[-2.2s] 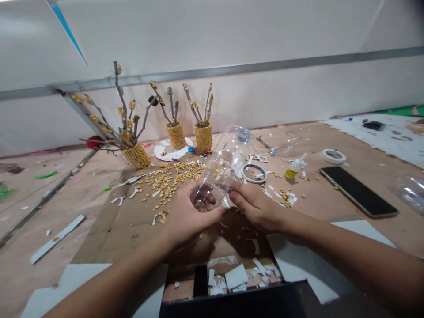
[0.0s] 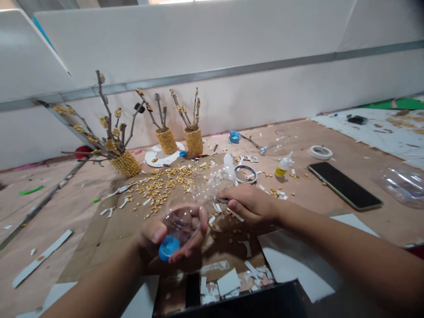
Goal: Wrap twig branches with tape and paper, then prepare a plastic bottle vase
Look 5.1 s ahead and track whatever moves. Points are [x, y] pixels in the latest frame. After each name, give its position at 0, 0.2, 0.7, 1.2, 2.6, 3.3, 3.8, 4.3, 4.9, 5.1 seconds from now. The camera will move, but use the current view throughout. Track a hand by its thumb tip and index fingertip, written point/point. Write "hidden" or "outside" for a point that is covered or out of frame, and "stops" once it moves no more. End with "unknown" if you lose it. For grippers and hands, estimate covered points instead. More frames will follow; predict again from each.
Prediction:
clear plastic bottle body: [217, 186] [219, 194] [224, 190] [229, 174] [208, 200] [197, 211] [207, 236] [200, 210] [209, 225] [210, 230]
bottle top with blue cap: [178, 232] [173, 224] [181, 216] [185, 217] [223, 140] stops
yellow utility knife: [224, 201] [243, 185] [244, 184] [237, 170] [243, 170] [226, 203] [228, 184] [226, 190] [229, 207] [230, 205]
left hand: [160, 241]/[201, 231] [154, 231]/[192, 213] [169, 226]/[203, 197] [202, 267]/[212, 225] [222, 196]/[221, 184] [214, 222]/[197, 186] [219, 235]/[206, 205] [222, 226]/[203, 197] [222, 253]/[221, 222] [220, 263]/[224, 228]
right hand: [227, 208]/[216, 206] [225, 219]/[224, 185] [217, 203]/[224, 175] [226, 175]/[235, 164] [224, 185]/[221, 167] [221, 208]/[226, 212] [226, 190]/[236, 198] [226, 192]/[237, 201] [231, 213]/[241, 214] [231, 211]/[240, 212]

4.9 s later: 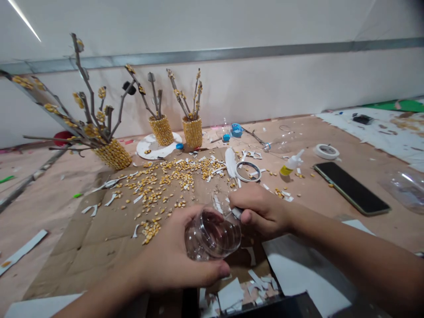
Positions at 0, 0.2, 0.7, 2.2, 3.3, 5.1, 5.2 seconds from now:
clear plastic bottle body: [212, 234] [214, 242] [214, 253] [197, 211] [201, 224] [142, 174] [150, 184]
yellow utility knife: [237, 213] [237, 210] [236, 221] [229, 215] [227, 204] [226, 172] [238, 162]
left hand: [229, 272]/[226, 231] [227, 287]/[230, 239] outside/[229, 261] [206, 214]/[191, 191] [208, 225]/[194, 200] [146, 168]/[180, 147] [145, 174]/[169, 157]
right hand: [242, 224]/[248, 221] [241, 221]/[248, 218] [244, 236]/[244, 226] [230, 231]/[235, 226] [234, 213]/[238, 211] [224, 176]/[231, 177] [234, 165]/[240, 169]

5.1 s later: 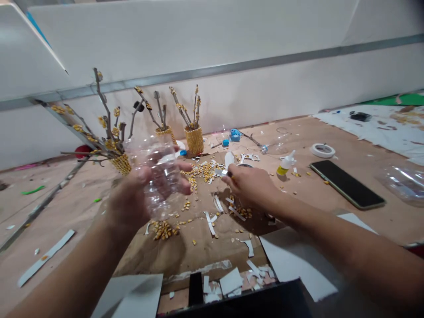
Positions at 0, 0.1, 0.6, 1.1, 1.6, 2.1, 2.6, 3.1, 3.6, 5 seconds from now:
clear plastic bottle body: [156, 175] [161, 184] [185, 210] [190, 210] [210, 234] [211, 237] [216, 238] [215, 241] [217, 241] [198, 244]
yellow utility knife: [225, 174] [237, 164] [254, 175] stops
glue bottle with yellow label: [286, 165] [286, 165] [285, 164] [285, 163] [257, 160] [230, 196] [228, 199] [229, 201] [225, 189] [252, 152]
left hand: [159, 170]/[182, 155] [157, 175]/[174, 163] [177, 185]/[179, 177] [182, 191]/[175, 186] [202, 208]/[196, 215] [200, 212]/[200, 212] [207, 220]/[205, 213] [207, 220]/[206, 214] [206, 215]/[208, 209] unknown
right hand: [223, 178]/[230, 178] [232, 167]/[238, 171] [254, 138]/[262, 139] [286, 164]/[289, 157] [253, 164]/[252, 165] [231, 202]/[227, 206] [223, 204]/[225, 197] [221, 204]/[226, 201] [224, 188]/[224, 187] [237, 156]/[248, 166]

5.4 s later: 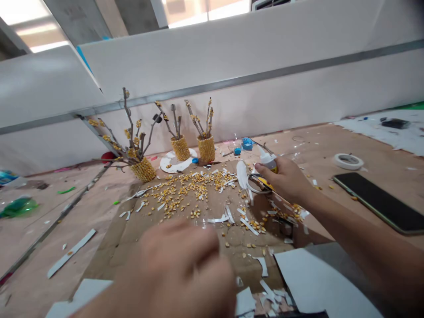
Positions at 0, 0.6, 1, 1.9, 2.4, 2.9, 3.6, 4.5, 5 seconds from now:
glue bottle with yellow label: [267, 161] [256, 167] [247, 185] [240, 214] [240, 215] [240, 217] [239, 217] [244, 226] [242, 221]
loose blue bottle cap: [195, 161] [195, 158] [205, 180] [213, 218] [216, 219] [217, 220] [215, 218] [220, 221] [219, 221]
right hand: [253, 165]/[262, 175] [250, 172]/[258, 176] [243, 192]/[243, 189] [234, 215]/[234, 212] [235, 218]/[232, 212] [236, 214]/[235, 213] [237, 215]/[241, 217] [232, 212]/[247, 236] [234, 216]/[246, 232]

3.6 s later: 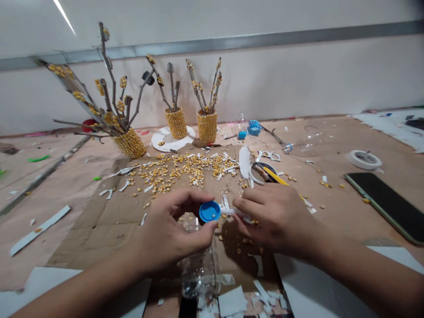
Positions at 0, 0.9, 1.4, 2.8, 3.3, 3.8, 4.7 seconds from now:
glue bottle with yellow label: [238, 212] [247, 226] [243, 218] [232, 215] [247, 206] [235, 214] [225, 212]
loose blue bottle cap: [209, 211] [213, 216] [212, 216] [213, 217] [213, 220] [212, 218] [209, 212]
left hand: [214, 223]/[216, 205] [221, 226]/[220, 212] [219, 227]/[218, 207] [220, 226]/[217, 214] [215, 227]/[215, 214] [220, 226]/[212, 217] [214, 220]/[218, 204]
right hand: [236, 210]/[239, 211] [233, 208]/[247, 236] [234, 212]/[246, 231] [234, 216]/[231, 216] [235, 209]/[232, 206] [235, 213]/[231, 213] [229, 214]/[222, 214]

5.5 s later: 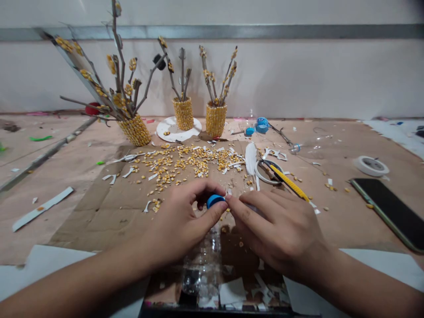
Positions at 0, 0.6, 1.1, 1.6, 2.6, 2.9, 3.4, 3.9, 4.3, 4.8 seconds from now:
clear plastic bottle body: [202, 258] [202, 258] [202, 258] [202, 258] [216, 262] [220, 258] [223, 240] [221, 239] [246, 245] [240, 259]
glue bottle with yellow label: hidden hidden [245, 193] [263, 217] [270, 191] [256, 177] [276, 171] [272, 179] [290, 203] [270, 206]
loose blue bottle cap: [215, 201] [206, 189] [209, 185] [199, 171] [190, 138] stops
left hand: [226, 204]/[228, 200] [222, 193]/[219, 188] [219, 186]/[219, 177] [209, 177]/[207, 162] [199, 257]/[197, 196] [230, 243]/[212, 206] [233, 223]/[222, 193] [229, 211]/[219, 202] [242, 237]/[238, 209] [241, 241]/[228, 230]
right hand: [237, 214]/[228, 201] [242, 205]/[235, 198] [243, 194]/[235, 199] [247, 189]/[240, 208] [256, 177]/[258, 178] [258, 178]/[250, 173] [269, 172]/[271, 164] [274, 165]/[270, 175] [273, 197]/[275, 198] [250, 201]/[262, 207]

